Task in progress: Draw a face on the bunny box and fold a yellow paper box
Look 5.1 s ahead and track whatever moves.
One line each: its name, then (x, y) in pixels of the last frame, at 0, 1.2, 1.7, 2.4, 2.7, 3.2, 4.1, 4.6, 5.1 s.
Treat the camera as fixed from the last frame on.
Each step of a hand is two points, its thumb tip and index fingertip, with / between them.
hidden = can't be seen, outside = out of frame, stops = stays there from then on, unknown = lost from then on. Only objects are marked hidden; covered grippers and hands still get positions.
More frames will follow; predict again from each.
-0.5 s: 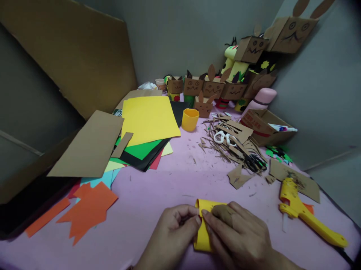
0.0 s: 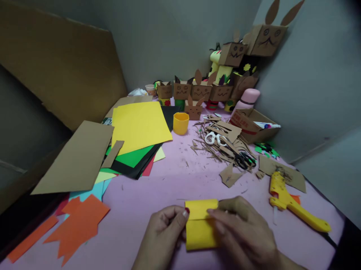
yellow paper tube: (202, 224) (206, 213) (203, 215) (213, 256) outside hidden hidden hidden hidden
left hand: (188, 208)/(189, 231) (215, 223)/(213, 221) (205, 209)/(210, 208) (203, 246)/(213, 241) outside unknown
right hand: (221, 222)/(211, 214) (217, 223)/(213, 231) (222, 206)/(214, 224) (235, 258)/(222, 258) unknown

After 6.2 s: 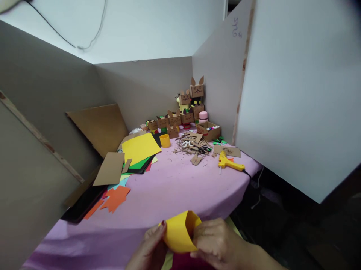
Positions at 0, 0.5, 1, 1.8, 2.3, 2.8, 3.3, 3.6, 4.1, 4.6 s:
yellow paper tube: (182, 232) (182, 233) (176, 244) (177, 221) (181, 218) (186, 216) (177, 214) (177, 217) (190, 218) (192, 221)
right hand: (191, 254)/(194, 263) (195, 242)/(189, 254) (188, 258)/(184, 264) (189, 217)/(192, 232) (188, 214)/(189, 222) (192, 211)/(185, 212) (191, 210)/(186, 214) (184, 220)/(184, 215) (186, 226)/(191, 231) (188, 225)/(190, 228)

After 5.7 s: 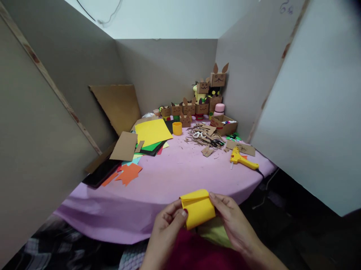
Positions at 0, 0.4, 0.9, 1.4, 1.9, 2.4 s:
left hand: (190, 210)/(192, 197) (189, 211)/(194, 202) (188, 211)/(193, 212) (193, 214)/(198, 204) (187, 206)/(182, 196) (187, 204)/(188, 201)
right hand: (208, 193)/(199, 199) (206, 197)/(198, 200) (201, 202)/(192, 203) (208, 192)/(200, 200) (205, 198)/(196, 200) (208, 197)/(202, 204)

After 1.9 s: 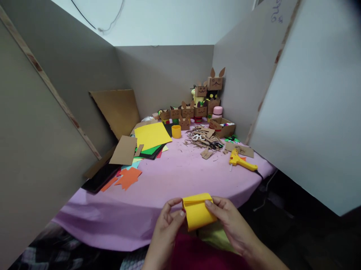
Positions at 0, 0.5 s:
left hand: (187, 209)/(182, 199) (187, 207)/(189, 204)
right hand: (205, 201)/(196, 203) (208, 199)/(203, 207)

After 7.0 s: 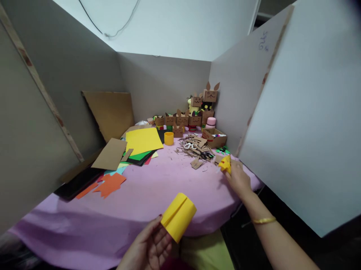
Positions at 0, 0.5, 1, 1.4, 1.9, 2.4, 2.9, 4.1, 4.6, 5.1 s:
yellow paper tube: (179, 217) (175, 207) (167, 196) (168, 196) (177, 200) (176, 202) (177, 199) (174, 199) stops
yellow hot glue gun: (226, 164) (219, 166) (227, 172) stops
narrow brown cardboard strip: hidden hidden hidden (178, 169) (179, 190) (176, 197) (168, 211) (175, 196) (184, 181) (180, 189)
left hand: (166, 220)/(166, 217) (162, 212)/(161, 207) (155, 201)/(154, 200) (160, 199)/(159, 203) (171, 202)/(170, 206) (168, 203)/(170, 204) (165, 204)/(170, 202) (165, 208)/(167, 202) (166, 208)/(169, 201) (165, 210)/(166, 202)
right hand: (224, 168)/(227, 165) (215, 163)/(217, 159) (196, 146)/(199, 144) (187, 171)/(185, 177) (190, 197)/(184, 199) (186, 208)/(181, 212) (184, 221)/(174, 218) (188, 205)/(181, 201) (195, 193)/(188, 188) (193, 201)/(186, 196)

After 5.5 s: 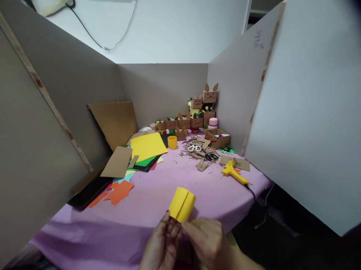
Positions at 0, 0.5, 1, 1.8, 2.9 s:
yellow paper tube: (182, 205) (180, 204) (176, 204) (188, 221) (193, 226)
narrow brown cardboard strip: (177, 221) (179, 209) (196, 158) (196, 162) (196, 162)
left hand: (171, 215)/(174, 206) (172, 217)/(172, 207) (168, 215)/(165, 206) (177, 217)/(180, 214) (180, 221)/(181, 228)
right hand: (190, 226)/(182, 223) (193, 220)/(185, 217) (203, 165)/(199, 165) (193, 215)/(186, 215) (197, 219)/(188, 218)

